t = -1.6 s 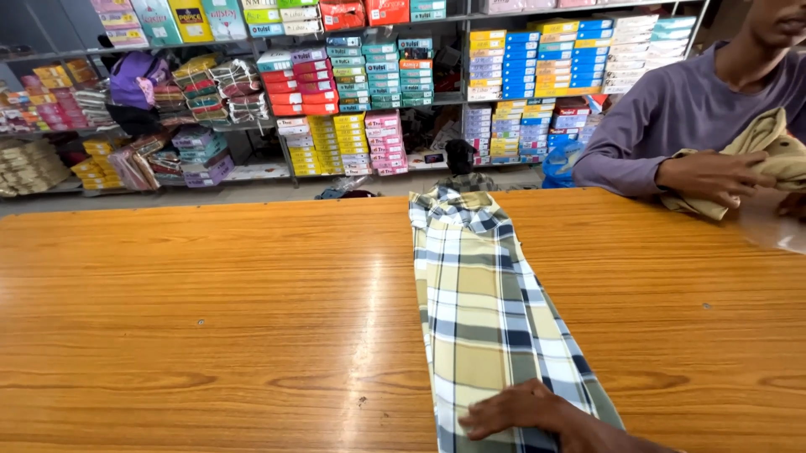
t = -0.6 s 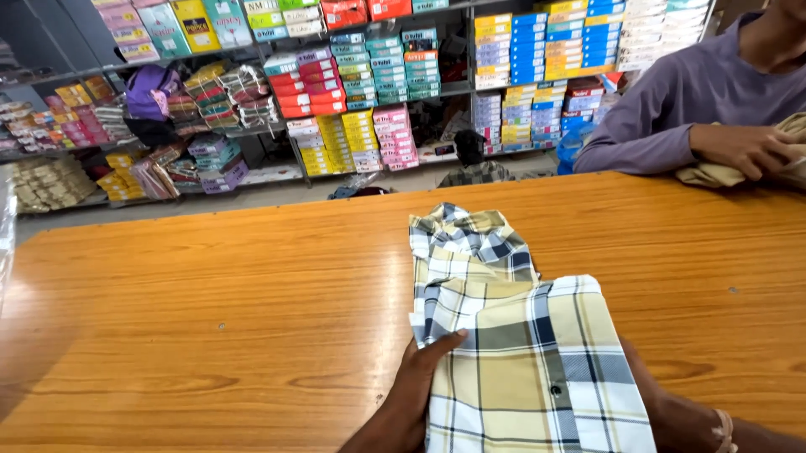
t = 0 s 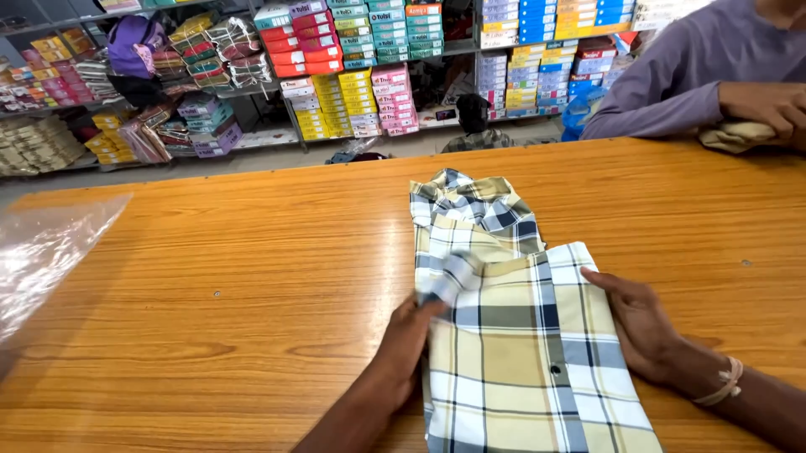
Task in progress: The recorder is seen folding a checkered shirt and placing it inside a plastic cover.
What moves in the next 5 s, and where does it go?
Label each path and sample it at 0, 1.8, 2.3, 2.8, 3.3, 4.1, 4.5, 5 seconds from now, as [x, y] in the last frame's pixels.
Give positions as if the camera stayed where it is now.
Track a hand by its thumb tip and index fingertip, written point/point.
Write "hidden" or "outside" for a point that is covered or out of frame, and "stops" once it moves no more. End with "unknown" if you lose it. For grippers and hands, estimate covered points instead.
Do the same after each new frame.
beige, white and navy checkered shirt: [506, 317] [504, 310] [500, 298] [504, 319] [528, 367] [536, 388] [537, 388] [530, 366]
left hand: [445, 306]/[454, 301] [454, 311]/[448, 284] [474, 319]/[479, 273] [488, 358]/[489, 313] [473, 353]/[472, 330] outside outside [474, 395]/[489, 343]

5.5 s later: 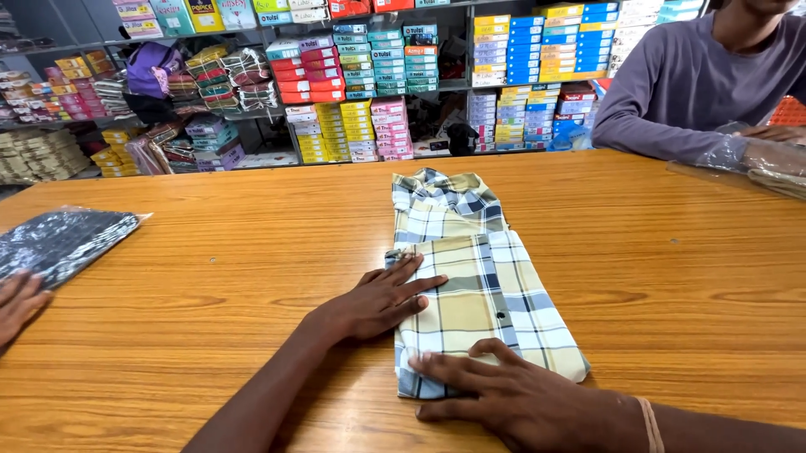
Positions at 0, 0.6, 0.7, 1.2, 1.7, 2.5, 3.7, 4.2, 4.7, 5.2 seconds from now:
left hand: [426, 303]/[443, 277] [430, 305]/[444, 276] [433, 307]/[445, 276] [436, 307]/[440, 270] [425, 284]/[417, 253] [394, 256]/[396, 256] [438, 295]/[426, 254] [438, 300]/[427, 260] [438, 295]/[430, 261] [454, 318]/[463, 300]
right hand: [476, 423]/[418, 409] [470, 429]/[430, 414] [466, 410]/[432, 383] [451, 391]/[446, 317] [456, 393]/[448, 326] [456, 392]/[447, 324] [449, 399]/[445, 327] [449, 400]/[445, 329] [449, 399]/[444, 329] [447, 397]/[442, 323]

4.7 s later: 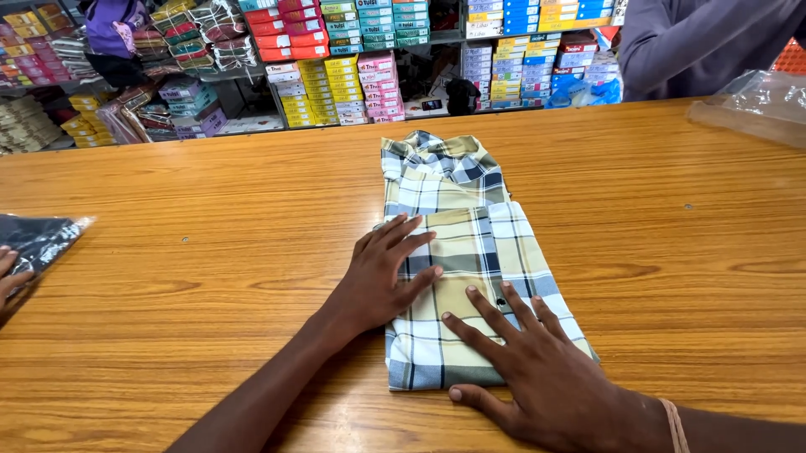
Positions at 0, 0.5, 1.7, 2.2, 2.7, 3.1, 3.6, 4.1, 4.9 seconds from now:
left hand: [441, 277]/[431, 237] [460, 305]/[470, 282] [427, 394]/[470, 278] [404, 407]/[467, 281] [425, 374]/[465, 280] [446, 335]/[456, 263] [430, 377]/[463, 270] stops
right hand: [456, 395]/[448, 317] [455, 395]/[448, 314] [462, 395]/[454, 319] [461, 393]/[455, 317] [458, 387]/[448, 309] [459, 390]/[450, 312] [457, 392]/[451, 310] [460, 390]/[450, 310] [465, 398]/[457, 299]

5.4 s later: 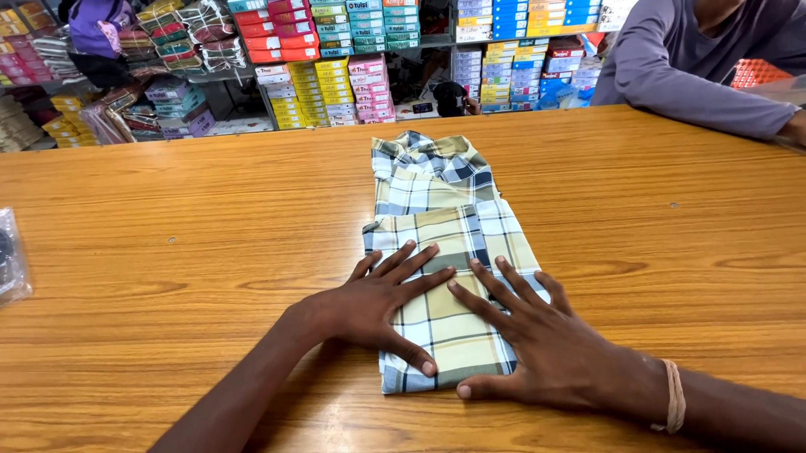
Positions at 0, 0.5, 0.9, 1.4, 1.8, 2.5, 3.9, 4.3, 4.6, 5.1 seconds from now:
beige, white and navy checkered shirt: [458, 262] [458, 262] [456, 265] [445, 266] [452, 262] [456, 265] [530, 258] [509, 291] [509, 275] [518, 287]
left hand: [424, 379]/[451, 272] [424, 374]/[449, 272] [378, 389]/[441, 267] [408, 359]/[441, 275] [420, 327]/[438, 268] [435, 300]/[434, 247] [444, 334]/[458, 292] [439, 253]/[448, 275] [449, 281]/[418, 234] [452, 313]/[429, 237]
right hand: [466, 393]/[459, 285] [472, 385]/[464, 288] [488, 397]/[468, 289] [515, 310]/[475, 264] [497, 315]/[469, 279] [481, 332]/[471, 274] [624, 220]/[593, 243] [624, 244]/[586, 274] [565, 267]/[575, 231] [570, 258]/[586, 221]

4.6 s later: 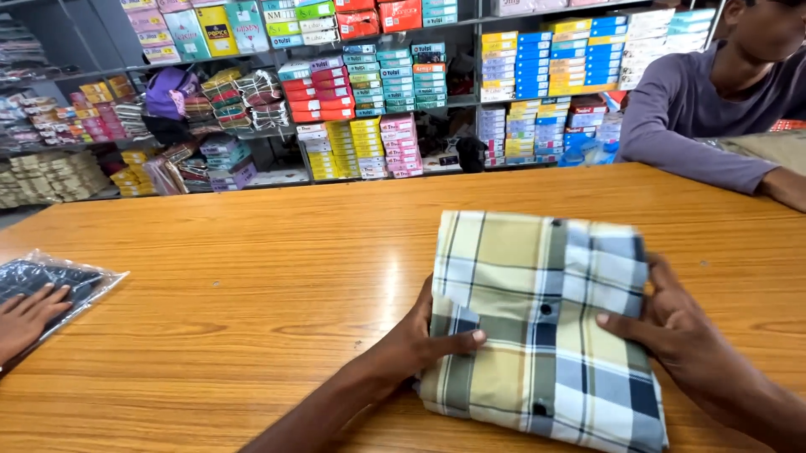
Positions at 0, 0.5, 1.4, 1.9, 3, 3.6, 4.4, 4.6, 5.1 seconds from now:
beige, white and navy checkered shirt: [539, 325] [549, 337] [541, 357] [538, 354] [545, 349] [548, 351] [589, 335] [595, 333] [548, 354]
left hand: [480, 329]/[450, 283] [484, 360]/[460, 285] [464, 343]/[473, 322] [442, 306]/[448, 299] [453, 319]/[465, 293] [450, 320]/[461, 294] [435, 287]/[460, 263] [455, 300]/[468, 264] [446, 289]/[443, 268]
right hand: [596, 319]/[605, 283] [601, 310]/[616, 274] [589, 348]/[596, 289] [556, 447]/[524, 378] [569, 441]/[531, 375] [570, 449]/[530, 383] [696, 282]/[653, 309] [700, 275]/[650, 301] [644, 438]/[604, 374]

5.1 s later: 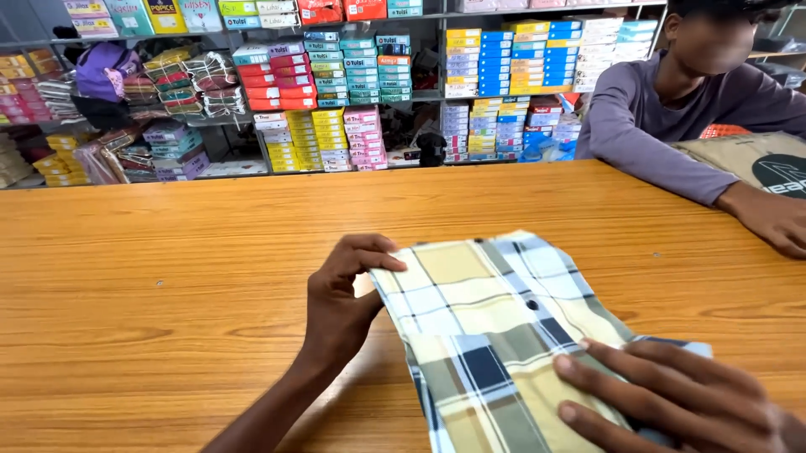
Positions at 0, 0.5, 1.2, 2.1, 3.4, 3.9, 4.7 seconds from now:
beige, white and navy checkered shirt: [510, 350] [485, 369] [471, 372] [470, 364] [466, 353] [458, 351] [455, 335]
left hand: [408, 287]/[405, 266] [376, 295]/[398, 303] [458, 390]/[452, 314] [475, 370]/[461, 313] [457, 397]/[461, 320] [461, 380]/[463, 323] [468, 408]/[463, 322]
right hand: [601, 428]/[564, 368] [551, 411]/[518, 353] [520, 418]/[507, 352] [516, 392]/[499, 326] [536, 384]/[526, 340] [516, 429]/[482, 347] [519, 383]/[484, 340]

